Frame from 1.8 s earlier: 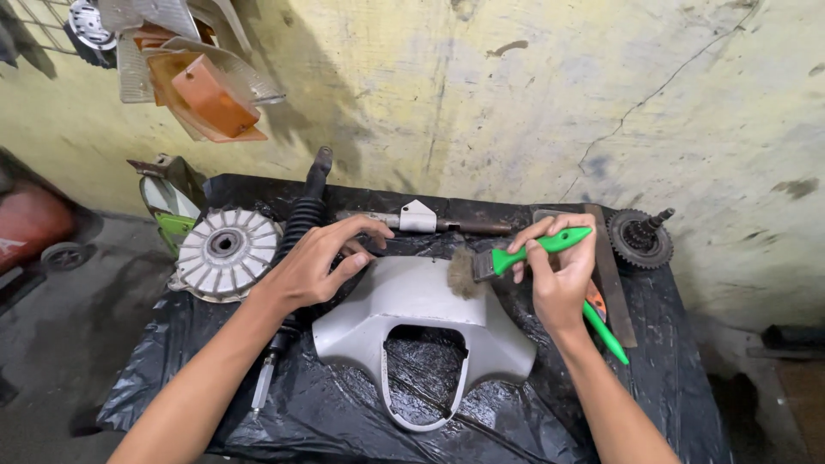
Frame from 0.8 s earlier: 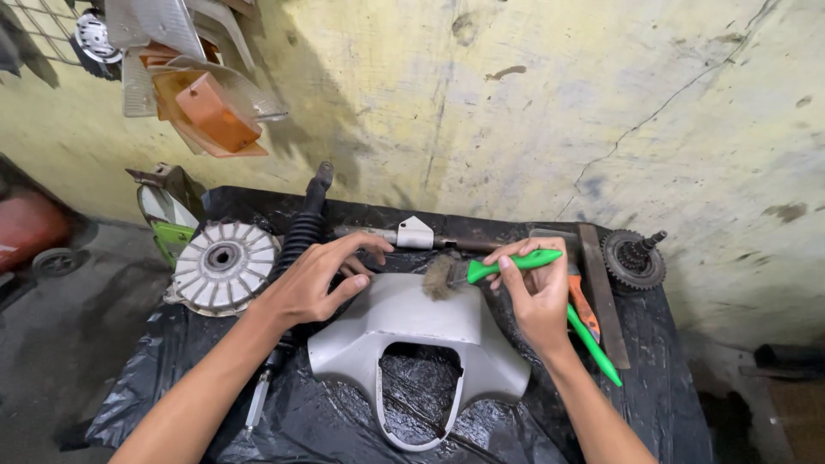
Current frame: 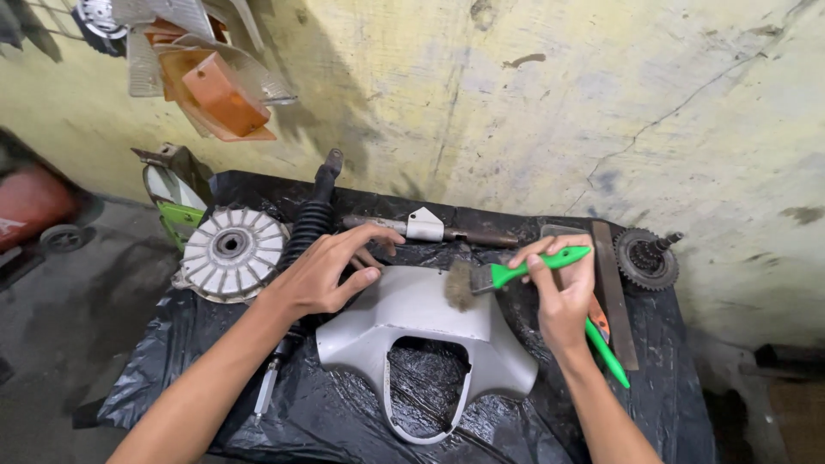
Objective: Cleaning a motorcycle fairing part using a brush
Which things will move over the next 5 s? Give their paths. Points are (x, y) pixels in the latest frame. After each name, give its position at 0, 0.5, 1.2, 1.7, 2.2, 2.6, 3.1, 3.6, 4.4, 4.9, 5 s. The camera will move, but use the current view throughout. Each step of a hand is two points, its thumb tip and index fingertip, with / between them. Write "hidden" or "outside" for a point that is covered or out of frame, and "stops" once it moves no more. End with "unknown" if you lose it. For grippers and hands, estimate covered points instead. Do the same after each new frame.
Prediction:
green-handled paintbrush: (514, 271) (500, 272) (496, 270) (516, 272) (532, 281) (530, 276) (511, 281) (509, 298) (531, 298) (554, 295) (553, 292)
right hand: (530, 253)/(553, 253) (520, 256)/(542, 254) (513, 259)/(534, 249) (535, 252)/(555, 242) (553, 256)/(575, 247) (553, 257)/(574, 250) (533, 267)/(553, 258) (528, 275)/(549, 268) (548, 272)/(571, 266) (567, 265)/(590, 258) (575, 262)/(599, 259)

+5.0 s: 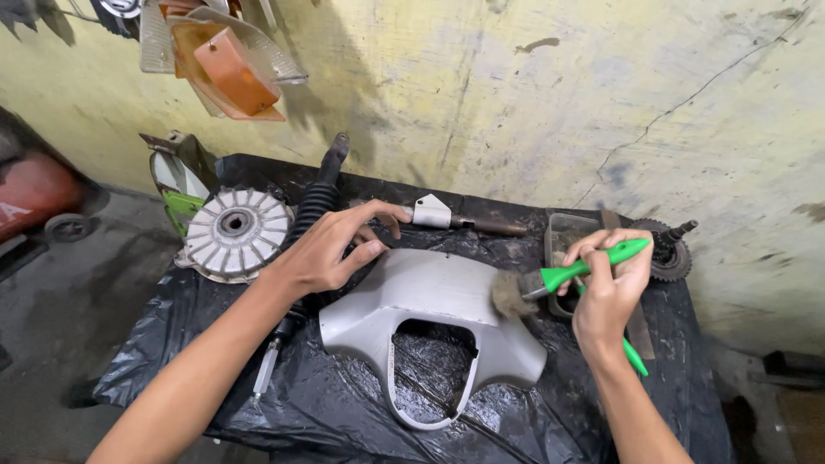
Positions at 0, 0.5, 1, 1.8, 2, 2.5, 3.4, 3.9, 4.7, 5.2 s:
green-handled paintbrush: (565, 273) (537, 266) (552, 272) (558, 269) (514, 268) (542, 273) (534, 267) (545, 268) (540, 272) (531, 272)
left hand: (381, 242)/(408, 217) (381, 242)/(408, 217) (381, 242)/(407, 215) (384, 244)/(406, 217) (394, 249)/(407, 221) (392, 256)/(396, 252) (393, 257)/(398, 254) (391, 256)/(400, 254) (391, 259)/(400, 254) (400, 315)/(406, 257)
right hand: (587, 243)/(613, 239) (562, 246)/(584, 242) (576, 244)/(598, 238) (588, 240)/(607, 233) (538, 251)/(558, 242) (568, 246)/(589, 241) (574, 247)/(582, 242) (575, 252)/(594, 245) (572, 248)/(587, 243) (567, 253)/(581, 248)

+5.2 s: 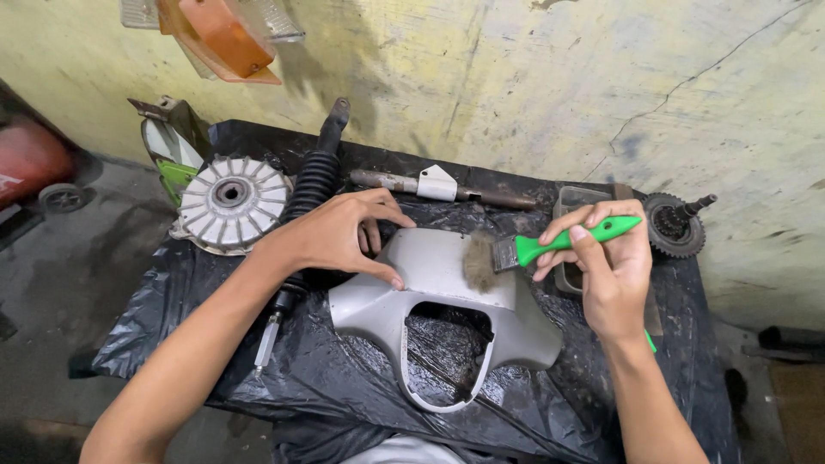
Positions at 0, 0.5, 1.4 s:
left hand: (403, 289)/(409, 230) (408, 269)/(412, 230) (402, 246)/(415, 233)

